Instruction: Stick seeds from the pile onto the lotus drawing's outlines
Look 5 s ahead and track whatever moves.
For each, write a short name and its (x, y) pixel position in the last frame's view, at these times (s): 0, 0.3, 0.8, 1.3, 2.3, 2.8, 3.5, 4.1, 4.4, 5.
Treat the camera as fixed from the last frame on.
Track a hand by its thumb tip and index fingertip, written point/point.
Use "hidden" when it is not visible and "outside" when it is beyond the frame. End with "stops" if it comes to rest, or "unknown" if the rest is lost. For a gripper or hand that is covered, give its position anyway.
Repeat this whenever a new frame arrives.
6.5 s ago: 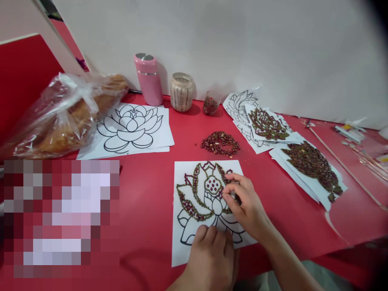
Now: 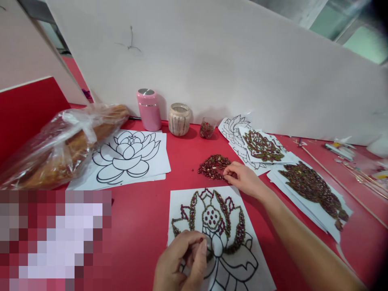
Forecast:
small dark red seed: (224, 175) (221, 178) (220, 175) (230, 206) (221, 232) (223, 230) hidden hidden hidden hidden
small brownish seed: hidden hidden (201, 238) (205, 246) hidden hidden hidden hidden hidden (235, 287)
right hand: (228, 176)/(225, 178) (226, 179)/(222, 180) (223, 176)/(222, 179) (233, 208)/(235, 215) (226, 233)/(223, 234) (231, 228)/(229, 220) (227, 228)/(222, 212) (237, 232)/(233, 225) (247, 276)/(242, 273) outside

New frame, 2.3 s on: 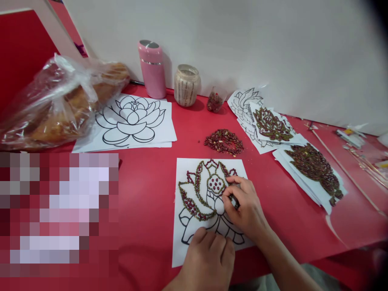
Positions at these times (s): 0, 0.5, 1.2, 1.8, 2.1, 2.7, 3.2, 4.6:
small brownish seed: hidden hidden hidden hidden hidden (235, 234) (229, 201) (217, 196)
left hand: (226, 250)/(230, 250) (228, 249)/(231, 249) (226, 248)/(230, 251) (228, 248)/(234, 249) (232, 246)/(242, 246) (239, 239)/(240, 260) (238, 251)/(243, 251) (235, 252)/(236, 255)
right hand: (227, 197)/(225, 197) (233, 192)/(232, 186) (229, 192)/(225, 179) (238, 195)/(236, 189) (246, 228)/(243, 224) (242, 241)/(239, 241) (234, 205)/(230, 203) (222, 199)/(217, 200)

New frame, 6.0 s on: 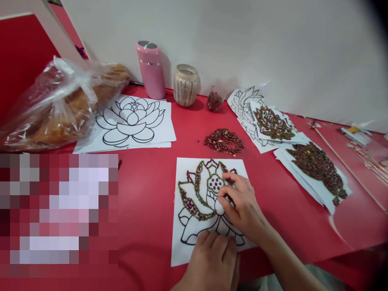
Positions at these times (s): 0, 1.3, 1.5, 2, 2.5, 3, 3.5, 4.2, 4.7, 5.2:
small dark red seed: hidden hidden hidden hidden (238, 146) (231, 153) (239, 147) (235, 180) (228, 194) (230, 214)
left hand: (234, 251)/(238, 242) (233, 250)/(239, 250) (236, 255)/(243, 253) (251, 262)/(238, 235) (259, 270)/(239, 236) (245, 258)/(241, 245) (243, 254)/(240, 245) (240, 251)/(237, 243) (237, 249)/(240, 244) (233, 216)/(233, 218)
right hand: (224, 198)/(221, 199) (240, 188)/(238, 179) (251, 173)/(247, 165) (249, 147)/(245, 144) (241, 148)/(237, 146) (234, 154)/(233, 156) (241, 148)/(238, 150) (237, 182)/(233, 178) (235, 194)/(226, 184) (234, 214)/(240, 195)

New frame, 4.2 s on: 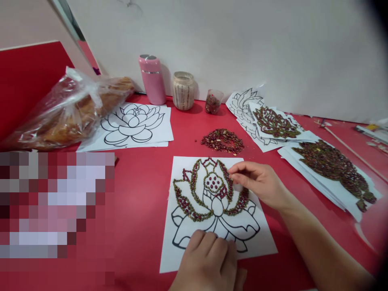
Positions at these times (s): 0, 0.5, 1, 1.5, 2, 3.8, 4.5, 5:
small dark red seed: (230, 175) (223, 191) (220, 209) (213, 221) (230, 195) (225, 194) hidden hidden
left hand: (238, 257)/(235, 249) (232, 253)/(237, 249) (223, 210)/(226, 214) (213, 223)/(215, 231) (219, 244)/(234, 238) unknown
right hand: (233, 177)/(229, 174) (231, 191)/(221, 180) (226, 210)/(227, 182) (219, 227)/(215, 224) (236, 198)/(235, 199) (229, 193)/(232, 189) (225, 195)/(228, 191) (232, 150)/(231, 152)

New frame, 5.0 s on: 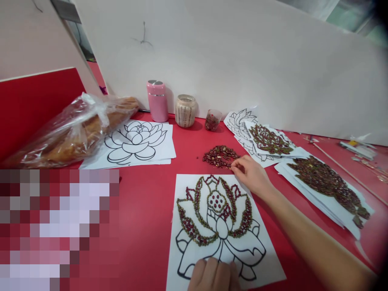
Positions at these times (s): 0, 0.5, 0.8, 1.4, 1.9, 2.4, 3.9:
small dark red seed: (232, 167) (229, 165) (230, 178) (223, 217) (222, 216) (224, 215) hidden
right hand: (234, 167)/(233, 169) (232, 164)/(232, 167) (234, 178)/(233, 182) (229, 218)/(227, 223) (227, 217)/(226, 220) (232, 211)/(231, 211) (228, 218)/(226, 221)

